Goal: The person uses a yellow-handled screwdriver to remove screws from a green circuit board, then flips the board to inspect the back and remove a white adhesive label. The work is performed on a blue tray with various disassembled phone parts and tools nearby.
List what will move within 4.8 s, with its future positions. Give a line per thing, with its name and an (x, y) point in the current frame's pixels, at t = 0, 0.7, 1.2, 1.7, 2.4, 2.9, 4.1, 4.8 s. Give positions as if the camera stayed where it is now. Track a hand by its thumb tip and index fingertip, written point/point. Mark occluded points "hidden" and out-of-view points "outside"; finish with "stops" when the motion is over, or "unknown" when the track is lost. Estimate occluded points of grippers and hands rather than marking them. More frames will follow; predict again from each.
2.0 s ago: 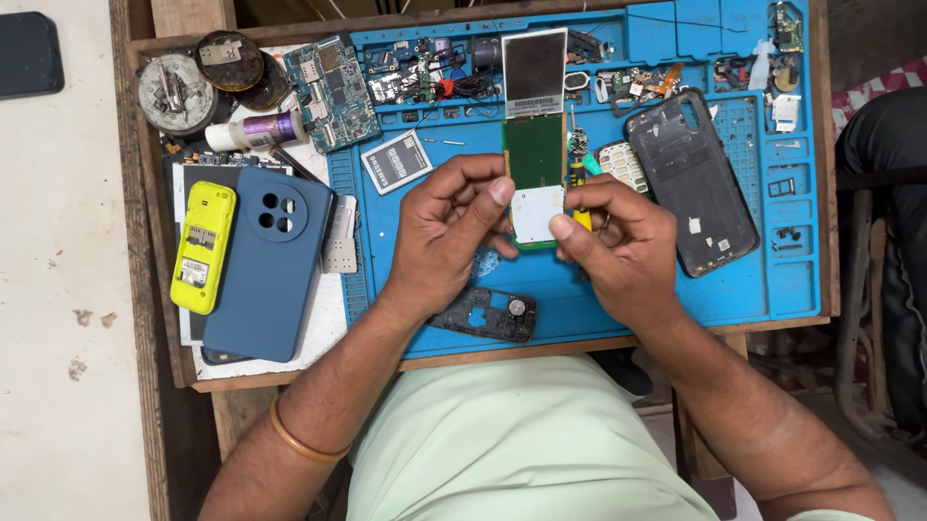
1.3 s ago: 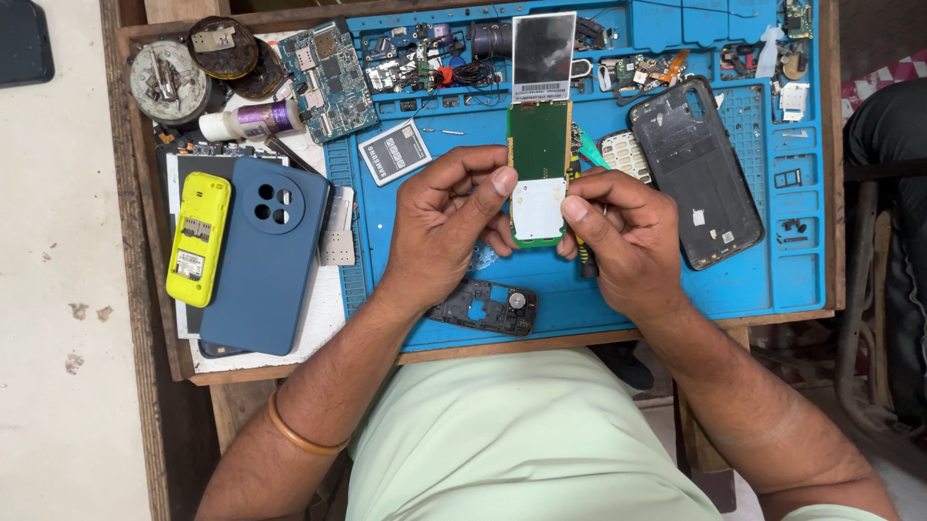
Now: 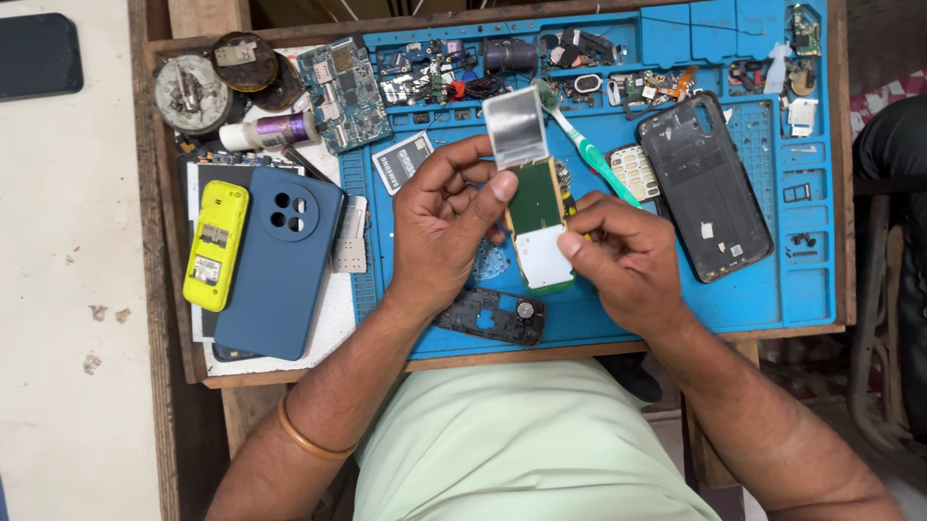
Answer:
green circuit board with attached display: (537, 217) (527, 223) (527, 221) (529, 223) (524, 228) (528, 221) (529, 214) (516, 223)
yellow-handled screwdriver: (569, 205) (563, 211) (563, 211) (563, 209) (558, 213) (561, 215) (565, 209) (556, 247)
left hand: (504, 187)/(500, 148) (479, 169)/(500, 174) (475, 166)/(496, 167) (479, 170)/(500, 165) (490, 176)/(494, 176) (490, 174)/(501, 157) (477, 169)/(502, 157) (491, 178)/(505, 171)
right hand: (564, 239)/(564, 239) (559, 244)/(561, 247) (561, 242)/(562, 244) (563, 240)/(563, 245) (558, 245)/(559, 250) (561, 239)/(557, 245) (565, 232)/(558, 238) (536, 258)/(537, 255)

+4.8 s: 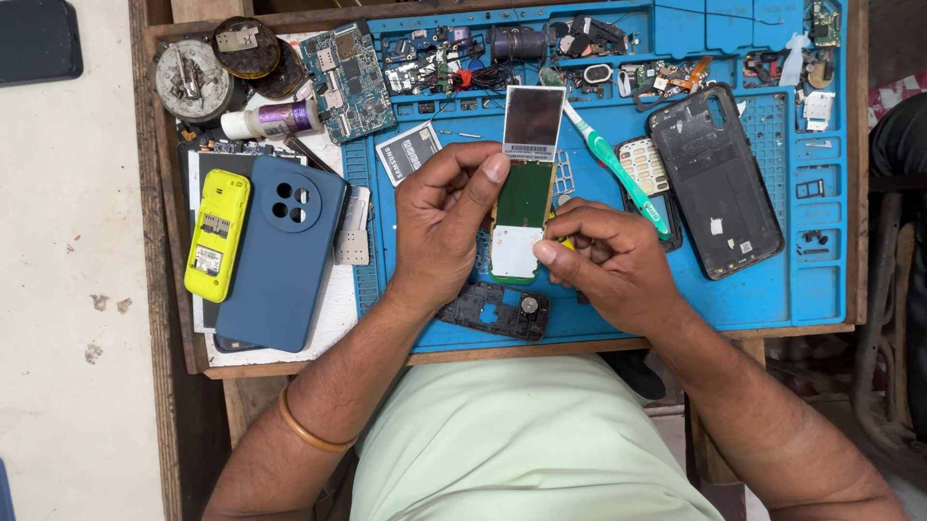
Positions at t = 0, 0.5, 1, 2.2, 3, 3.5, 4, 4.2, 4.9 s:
green circuit board with attached display: (521, 214) (515, 226) (515, 227) (546, 248) (546, 255) (546, 255) (545, 253) (547, 251) (527, 220)
yellow-handled screwdriver: (562, 239) (561, 231) (564, 211) (601, 219) (602, 219) (601, 212) (599, 213) (600, 212) (571, 225)
left hand: (497, 168)/(510, 161) (499, 172)/(509, 177) (499, 171)/(509, 178) (533, 200)/(544, 199) (531, 198)/(540, 214) (532, 197)/(541, 212) (534, 198)/(542, 208) (532, 199)/(543, 210) (499, 167)/(509, 175)
right hand: (542, 250)/(543, 248) (547, 245)/(541, 243) (559, 234)/(546, 228) (589, 207)/(582, 203) (585, 210)/(578, 211) (586, 209)/(577, 208) (588, 208)/(577, 205) (588, 208)/(577, 205) (567, 223)/(549, 222)

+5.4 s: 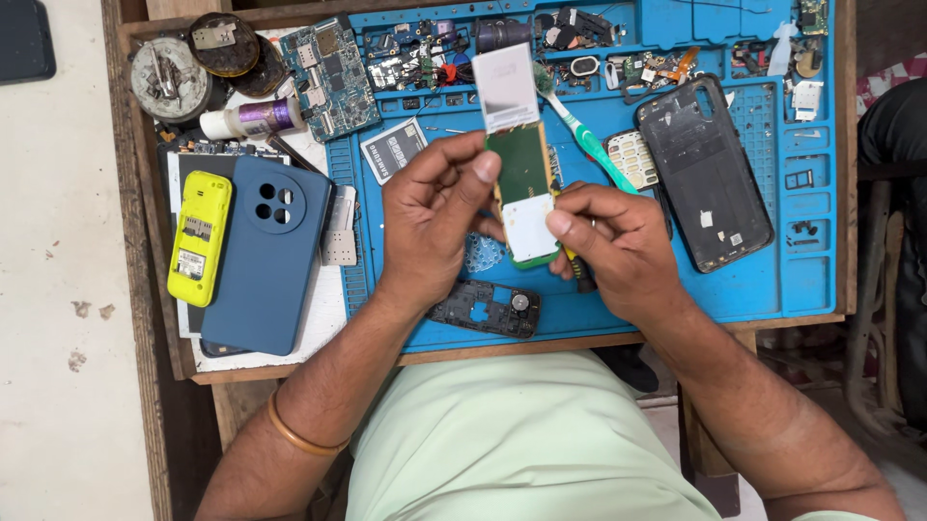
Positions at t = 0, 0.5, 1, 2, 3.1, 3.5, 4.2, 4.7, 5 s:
green circuit board with attached display: (524, 192) (530, 177) (523, 184) (545, 195) (525, 199) (520, 200) (532, 191) (552, 176) (543, 173)
yellow-handled screwdriver: (566, 232) (570, 204) (564, 207) (578, 219) (565, 204) (564, 219) (572, 213) (581, 221) (576, 212)
left hand: (487, 166)/(499, 144) (520, 209)/(508, 125) (511, 208)/(505, 140) (536, 227)/(527, 149) (527, 223)/(510, 158) (522, 222)/(505, 160) (529, 224)/(510, 143) (522, 218)/(529, 166) (514, 210)/(520, 156)
right hand: (555, 222)/(543, 225) (560, 213)/(549, 210) (550, 222)/(542, 216) (559, 219)/(559, 220) (552, 227)/(549, 218) (546, 232)/(538, 221) (556, 227)/(550, 213) (577, 212)/(561, 201) (571, 221)/(561, 195)

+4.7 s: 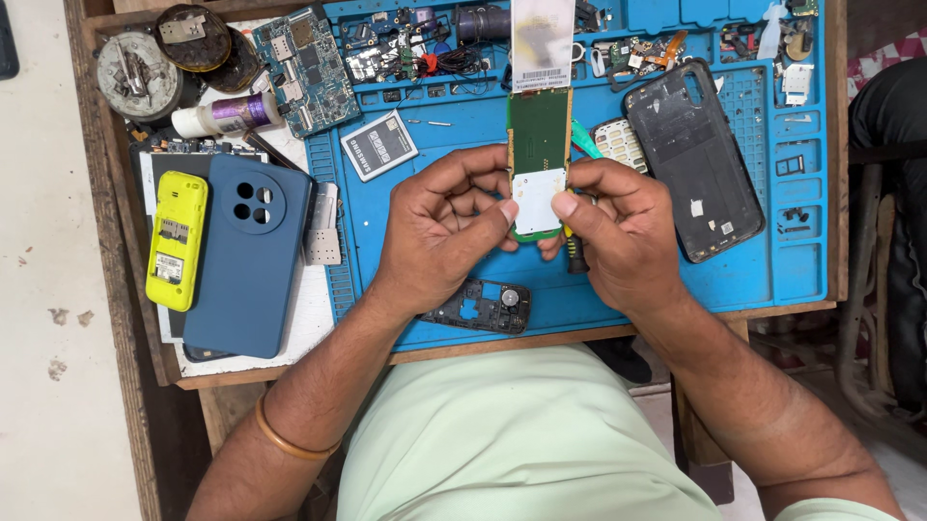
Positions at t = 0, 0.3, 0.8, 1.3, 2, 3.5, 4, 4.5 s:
green circuit board with attached display: (539, 164) (529, 161) (515, 170) (513, 172) (544, 169) (551, 177) (549, 175) (554, 182)
left hand: (508, 208)/(515, 154) (500, 200)/(506, 143) (510, 204)/(503, 151) (512, 203)/(505, 160) (528, 229)/(523, 152) (531, 233)/(532, 164) (531, 231)/(530, 159) (533, 235)/(538, 169)
right hand: (565, 200)/(549, 190) (560, 209)/(549, 183) (547, 219)/(542, 191) (543, 220)/(535, 197) (555, 210)/(549, 188) (557, 214)/(546, 195) (556, 211)/(546, 194) (557, 206)/(546, 195)

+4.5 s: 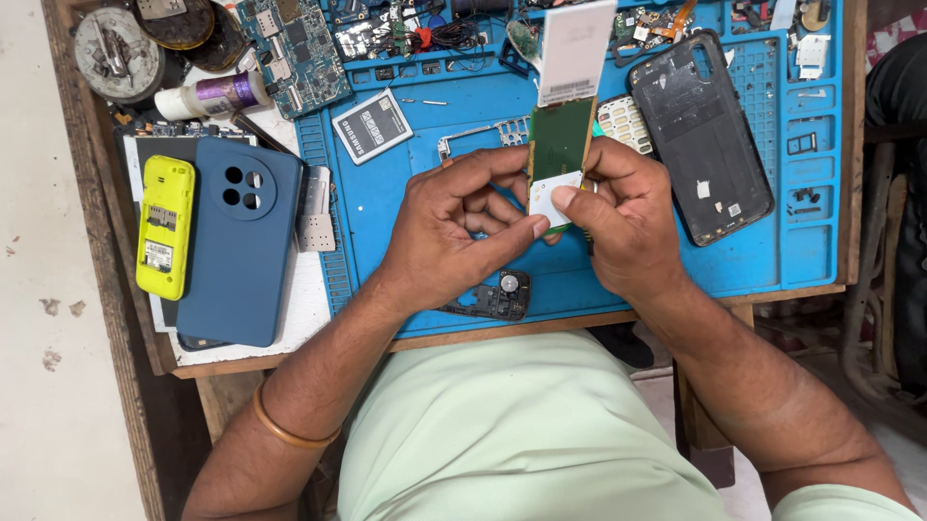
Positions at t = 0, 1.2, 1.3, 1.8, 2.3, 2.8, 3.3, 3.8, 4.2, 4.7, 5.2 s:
green circuit board with attached display: (558, 165) (537, 181) (540, 175) (546, 160) (492, 138) (475, 119) (490, 129) (492, 135) (497, 141) stops
yellow-handled screwdriver: (584, 187) (567, 208) (568, 202) (569, 203) (561, 182) (579, 168) (544, 195) (539, 204) (539, 206) (539, 211) (536, 213)
left hand: (535, 222)/(542, 151) (535, 226)/(506, 89) (534, 222)/(509, 94) (530, 202)/(513, 105) (454, 136)/(512, 132) (426, 124)/(497, 102) (433, 137)/(511, 109) (436, 134)/(509, 121) (440, 140)/(508, 120) (436, 141)/(510, 131) (436, 140)/(507, 133)
right hand: (561, 191)/(549, 179) (592, 166)/(544, 169) (597, 160)/(544, 161) (568, 171)/(551, 180) (559, 191)/(541, 161) (559, 179)/(555, 155) (543, 202)/(530, 195) (544, 208)/(528, 207) (546, 210)/(533, 213) (538, 219)/(526, 215) (534, 222)/(525, 217)

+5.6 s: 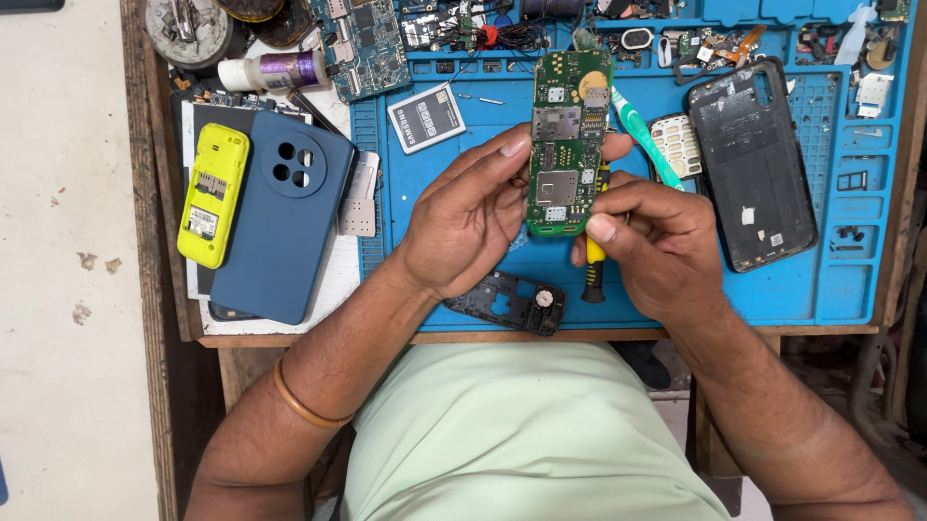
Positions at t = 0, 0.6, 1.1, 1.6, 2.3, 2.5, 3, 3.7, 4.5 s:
green circuit board with attached display: (568, 143) (573, 137) (570, 134) (571, 133) (586, 140) (592, 152) (598, 166) (599, 159) (562, 111)
yellow-handled screwdriver: (597, 220) (601, 217) (600, 215) (600, 214) (610, 205) (613, 205) (608, 221) (618, 215) (614, 198)
left hand: (513, 138)/(582, 134) (519, 144)/(586, 135) (517, 141)/(581, 135) (516, 137)/(584, 131) (531, 150)/(589, 142) (544, 159)/(600, 152) (552, 174)/(605, 146) (550, 168)/(598, 146) (525, 132)/(556, 125)
right hand: (597, 225)/(584, 222) (602, 219)/(590, 215) (600, 218)/(587, 210) (601, 218)/(589, 210) (602, 210)/(596, 194) (598, 210)/(593, 200) (589, 220)/(586, 210) (596, 218)/(591, 213) (609, 205)/(598, 197)

